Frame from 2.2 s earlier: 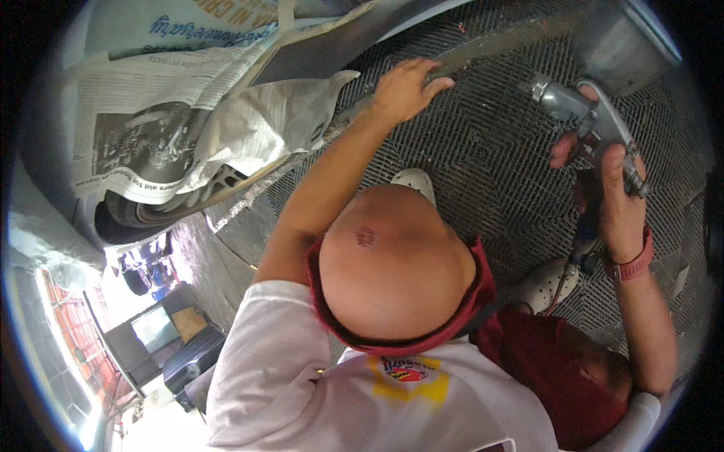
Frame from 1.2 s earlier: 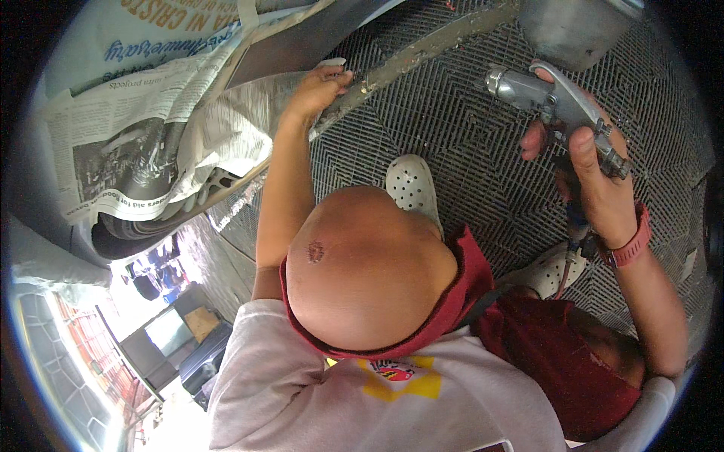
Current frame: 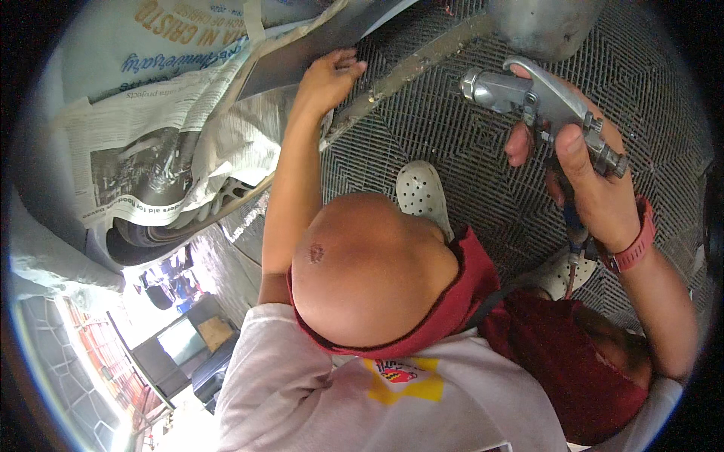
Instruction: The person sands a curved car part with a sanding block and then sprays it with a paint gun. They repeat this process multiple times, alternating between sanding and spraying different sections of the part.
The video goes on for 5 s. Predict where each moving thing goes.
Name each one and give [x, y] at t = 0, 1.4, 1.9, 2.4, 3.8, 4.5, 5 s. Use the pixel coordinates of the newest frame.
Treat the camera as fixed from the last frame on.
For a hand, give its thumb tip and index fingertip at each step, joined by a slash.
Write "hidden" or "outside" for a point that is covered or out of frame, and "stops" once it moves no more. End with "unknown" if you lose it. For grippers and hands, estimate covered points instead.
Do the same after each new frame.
silver paint spray gun with cup: [541, 97] [531, 104] [529, 103] [524, 101] [538, 88] [542, 86] [551, 93]
left hand: [362, 66]/[349, 55] [371, 66]/[349, 52] [337, 90]/[320, 81] [314, 82]/[295, 70] [352, 85]/[331, 73] [350, 81]/[330, 84] [436, 79]/[446, 51]
right hand: [572, 121]/[520, 75] [564, 138]/[508, 80] [559, 137]/[508, 81] [551, 136]/[505, 85] [558, 113]/[518, 74] [553, 111]/[521, 79] [564, 118]/[532, 82]

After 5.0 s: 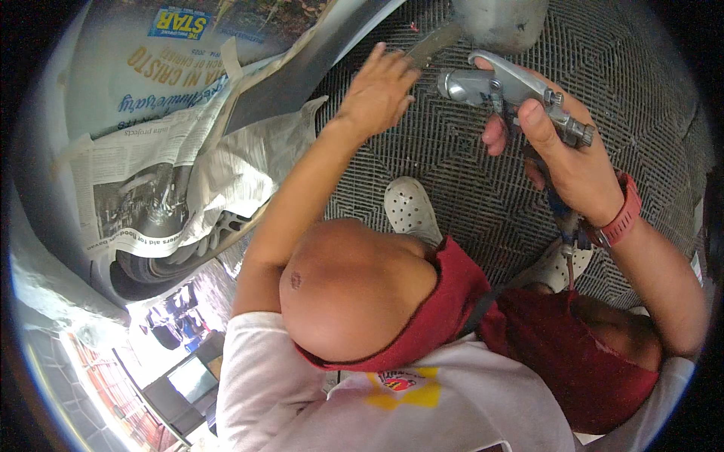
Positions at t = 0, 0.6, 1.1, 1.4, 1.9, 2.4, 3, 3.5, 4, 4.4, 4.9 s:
silver paint spray gun with cup: [505, 86] [507, 68] [507, 64] [501, 70] [497, 73] [496, 75] [504, 77] [507, 74] [547, 36] [622, 25] hidden
left hand: [408, 95]/[413, 66] [384, 96]/[372, 75] [394, 110]/[376, 80] [383, 67]/[356, 42] [361, 93]/[336, 82] [330, 106]/[314, 98] [377, 63]/[374, 51] [368, 101]/[369, 82] [389, 70]/[391, 53] [420, 36]/[422, 19] outside
right hand: [517, 105]/[487, 80] [519, 85]/[494, 68] [518, 77]/[494, 67] [513, 84]/[488, 72] [506, 88]/[483, 75] [505, 90]/[481, 77] [512, 91]/[490, 77] [519, 89]/[493, 75] [560, 43]/[525, 40] [643, 38]/[605, 22] unknown

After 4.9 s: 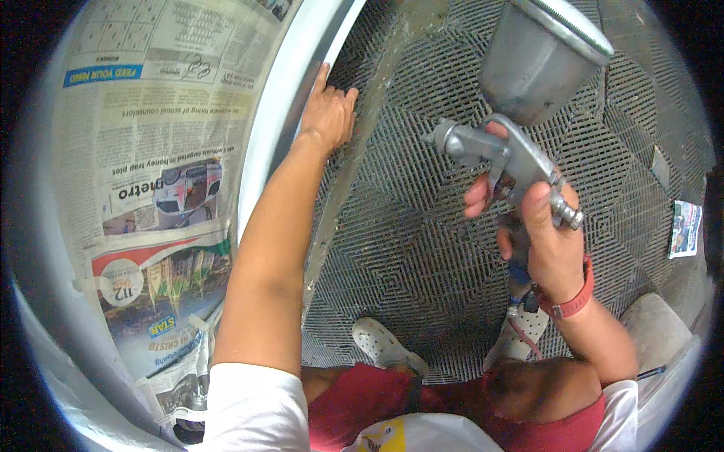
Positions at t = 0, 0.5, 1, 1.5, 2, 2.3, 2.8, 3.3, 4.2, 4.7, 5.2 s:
silver paint spray gun with cup: [507, 149] [473, 168] [435, 178] [479, 147] [486, 151] [472, 89] outside [583, 7] [550, 20] [529, 23] [436, 61]
left hand: [351, 115]/[345, 100] [315, 185]/[318, 167] [298, 227]/[303, 197] [352, 53]/[354, 7] [339, 130]/[350, 83] [283, 256]/[291, 216] [324, 127]/[326, 80] outside [333, 158]/[325, 107] outside [332, 132]/[300, 91]
right hand: [540, 177]/[492, 135] [501, 198]/[459, 156] [456, 208]/[426, 168] [509, 171]/[468, 140] [503, 181]/[467, 144] [491, 114]/[454, 82] outside [626, 20]/[559, 16] [582, 33]/[530, 28] [572, 27]/[510, 36] [477, 51]/[422, 73]

